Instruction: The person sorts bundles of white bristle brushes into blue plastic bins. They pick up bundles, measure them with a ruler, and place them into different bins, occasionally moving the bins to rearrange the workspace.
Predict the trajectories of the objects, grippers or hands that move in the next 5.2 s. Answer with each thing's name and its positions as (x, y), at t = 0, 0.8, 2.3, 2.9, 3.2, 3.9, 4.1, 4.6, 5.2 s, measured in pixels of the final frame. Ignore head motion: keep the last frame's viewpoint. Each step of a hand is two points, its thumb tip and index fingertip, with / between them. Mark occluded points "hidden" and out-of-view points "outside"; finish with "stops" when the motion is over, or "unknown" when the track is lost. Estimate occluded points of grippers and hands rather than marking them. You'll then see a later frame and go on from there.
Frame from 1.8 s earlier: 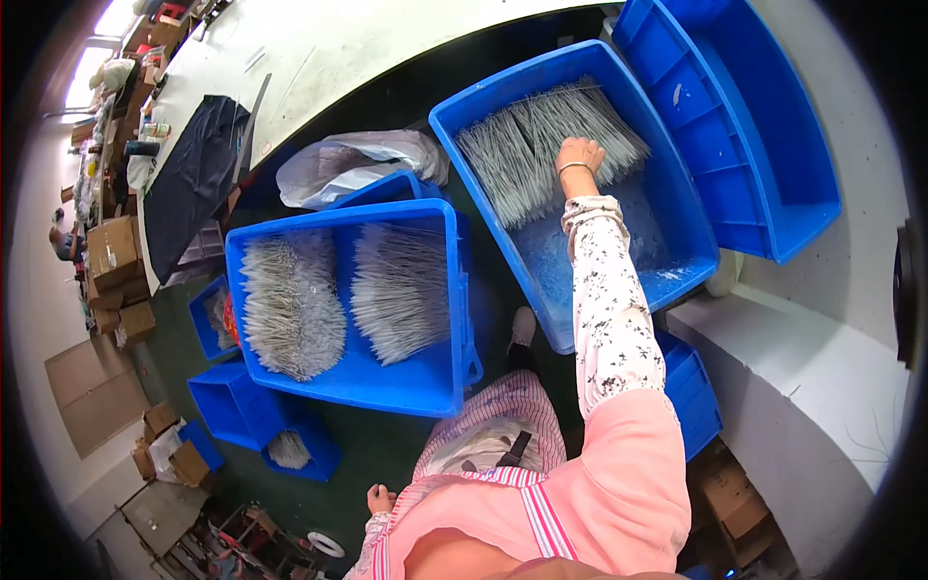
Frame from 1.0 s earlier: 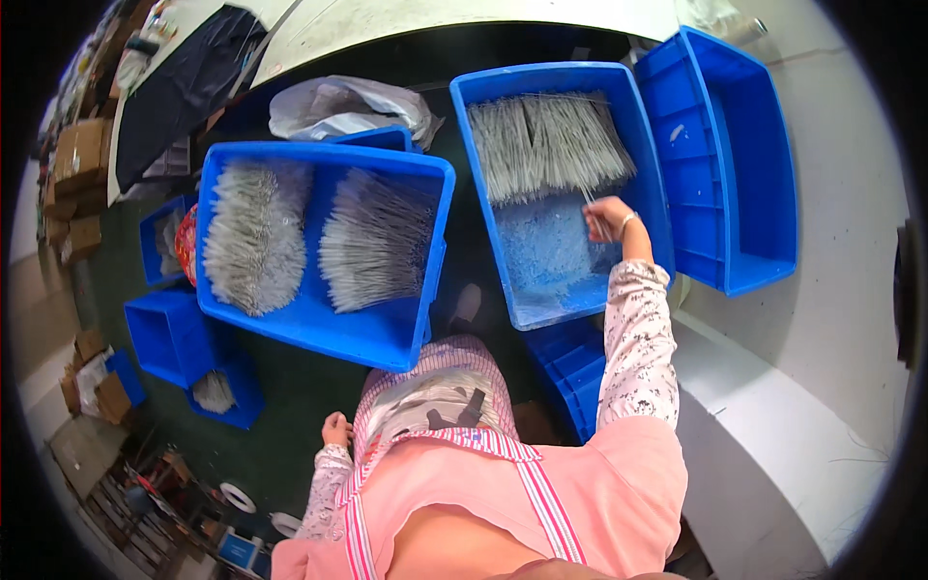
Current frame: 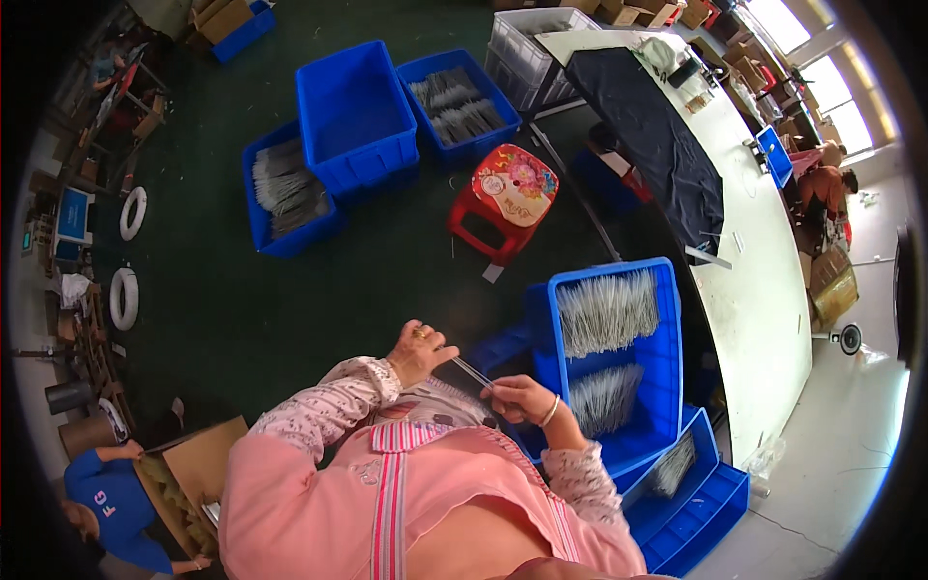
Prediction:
small bunch of white bristle brushes: (471, 371) (483, 149) (431, 99) (431, 107) (432, 109) (416, 104) (407, 94) (419, 62) (442, 46)
small bunch of white bristle brushes: hidden hidden hidden hidden hidden (459, 97) (436, 85) (436, 60) (452, 47)
left hand: (442, 356)/(456, 353) (464, 193)/(474, 198) (441, 104)/(445, 106) (438, 113)/(440, 113) (438, 113)/(442, 115) (425, 108)/(428, 111) (414, 99)/(417, 101) (421, 69)/(426, 73) (438, 59)/(444, 61)
right hand: (499, 388)/(490, 396) (504, 99)/(495, 99) (474, 128)/(475, 129) (486, 133)/(490, 132) (487, 134)/(492, 134) (457, 103)/(456, 105) (435, 87)/(433, 90) (434, 62)/(433, 67) (445, 53)/(444, 57)

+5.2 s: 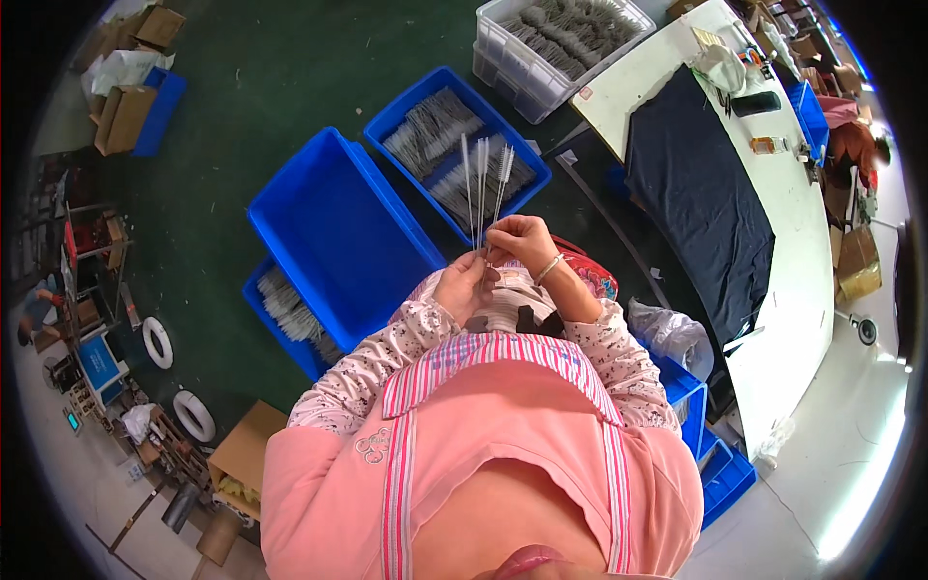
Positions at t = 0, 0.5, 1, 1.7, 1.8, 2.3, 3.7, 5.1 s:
small bunch of white bristle brushes: (476, 196) (504, 177) (531, 131) (438, 227) (438, 234) (454, 232) (532, 385) (575, 501)
small bunch of white bristle brushes: (499, 200) (520, 186) (544, 131) (506, 186) (506, 192) (513, 169) hidden hidden
left hand: (484, 257)/(494, 255) (503, 247)/(514, 246) (531, 187)/(549, 186) (471, 265)/(476, 262) (469, 273)/(473, 270) (485, 269)/(488, 267) (519, 424)/(528, 426) (545, 507)/(544, 511)
right hand: (490, 233)/(490, 235) (511, 225)/(511, 226) (541, 147)/(537, 151) (505, 203)/(504, 204) (507, 204)/(507, 204) (517, 181)/(516, 180) (537, 383)/(524, 378) (561, 499)/(557, 495)

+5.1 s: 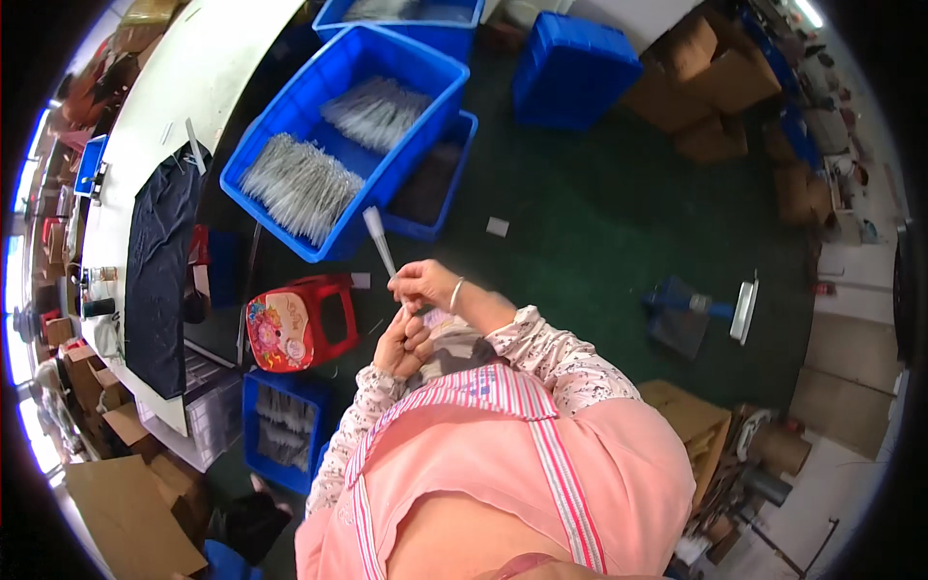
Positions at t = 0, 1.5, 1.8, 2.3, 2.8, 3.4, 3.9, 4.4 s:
small bunch of white bristle brushes: (387, 260) (489, 44) (443, 13) (406, 20) (397, 15) (401, 11) (407, 26) (399, 31)
left hand: (408, 310)/(415, 306) (503, 69)/(512, 72) (464, 47)/(472, 49) (453, 51)/(458, 52) (448, 49)/(452, 50) (444, 20)/(443, 33) (444, 22)/(449, 22) (437, 23)/(445, 24)
right hand: (395, 283)/(397, 287) (498, 62)/(499, 66) (450, 19)/(452, 23) (409, 24)/(412, 25) (399, 19)/(402, 20) (412, 12)/(414, 15) (380, 18)/(385, 20) (394, 23)/(396, 25)

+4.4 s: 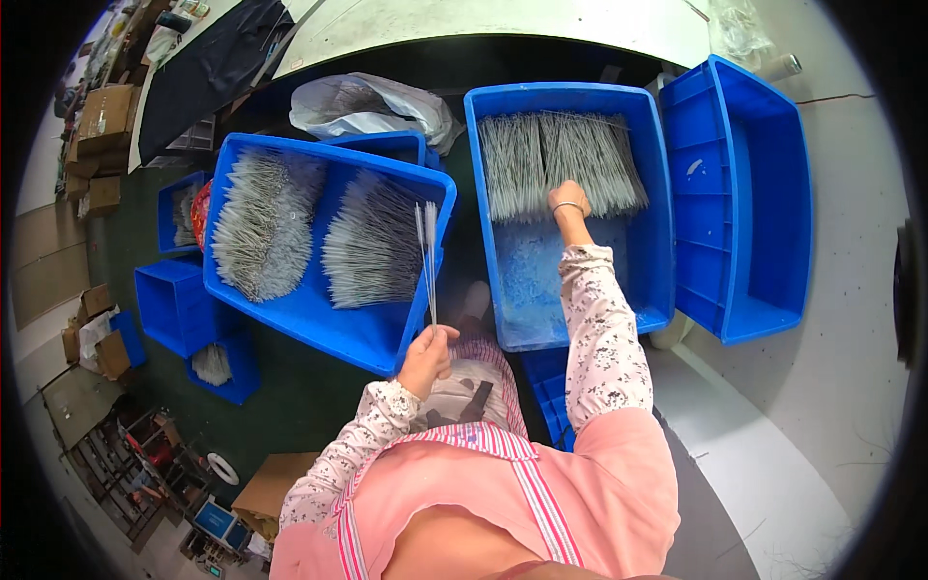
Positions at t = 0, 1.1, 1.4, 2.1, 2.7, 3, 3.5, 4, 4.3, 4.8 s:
small bunch of white bristle brushes: (431, 267) (559, 270) (514, 292) (461, 298) (487, 296) (487, 286) (479, 296) (560, 199) hidden hidden
single white bristle brush: hidden (550, 326) (531, 309) (467, 300) hidden hidden hidden hidden hidden hidden
left hand: (445, 329)/(454, 336) (493, 301)/(501, 302) (478, 346)/(484, 357) (453, 343)/(460, 356) (472, 357)/(484, 366) (466, 345)/(476, 356) (461, 337)/(471, 348) (399, 315)/(439, 321) (377, 338)/(391, 338) (369, 290)/(377, 290)
right hand: (560, 190)/(564, 191) (591, 337)/(587, 339) (585, 279)/(582, 258) (501, 307)/(509, 304) (482, 298)/(483, 305) (481, 288)/(480, 294) (493, 301)/(485, 279) (554, 217)/(559, 220) (533, 149)/(538, 141) (392, 234)/(406, 217)

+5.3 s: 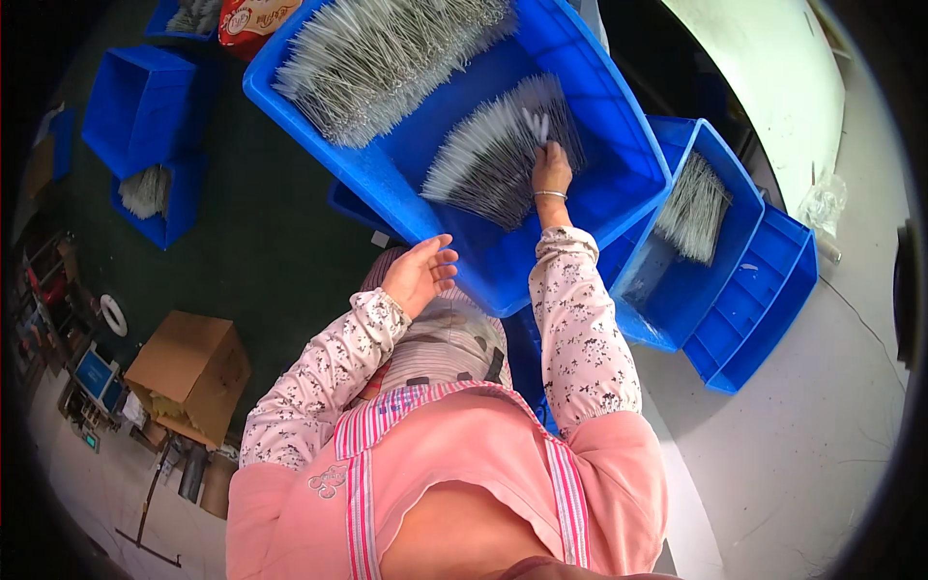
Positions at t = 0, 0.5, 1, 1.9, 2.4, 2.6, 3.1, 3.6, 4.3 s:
small bunch of white bristle brushes: (539, 136) (506, 165) (364, 290) (111, 197) (109, 113) (120, 84) (162, 71) (161, 75) (145, 66)
left hand: (435, 240)/(448, 240) (441, 236)/(453, 220) (381, 331)/(399, 328) (113, 199)/(115, 190) (112, 118)/(117, 113) (116, 90)/(124, 86) (148, 76)/(156, 72) (147, 81)/(155, 77) (137, 68)/(145, 66)
right hand: (538, 147)/(545, 146) (485, 187)/(485, 188) (339, 231)/(335, 197) (138, 152)/(141, 175) (177, 41)/(178, 45) (204, 16)/(210, 15) (236, 8)/(238, 4) (236, 10)/(237, 6) outside

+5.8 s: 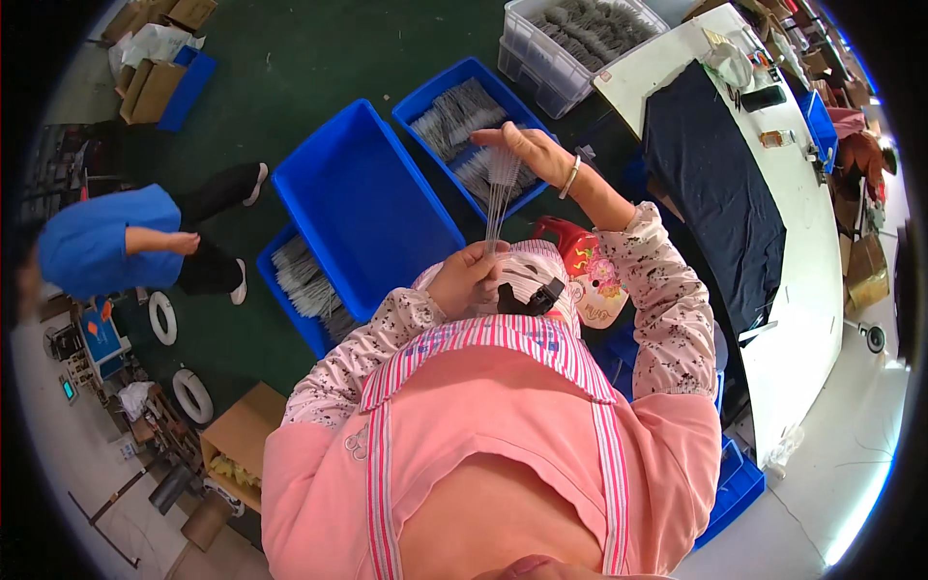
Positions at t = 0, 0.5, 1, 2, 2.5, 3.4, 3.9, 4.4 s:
small bunch of white bristle brushes: (494, 210) (506, 209) (568, 317) (641, 477) (648, 476) hidden hidden hidden
small bunch of white bristle brushes: (500, 210) (506, 209) (568, 317) (641, 477) (648, 476) hidden hidden hidden
left hand: (496, 257)/(508, 249) (502, 255)/(510, 253) (545, 340)/(542, 350) (629, 486)/(625, 492) (651, 486)/(648, 488) (634, 447)/(629, 443) (637, 439)/(637, 435) (646, 441)/(647, 437)
right hand: (510, 121)/(478, 136) (510, 198)/(492, 206) (564, 314)/(550, 314) (639, 482)/(634, 473) (637, 525)/(635, 520) (673, 431)/(670, 425) (663, 434)/(645, 433) (666, 436)/(651, 428)

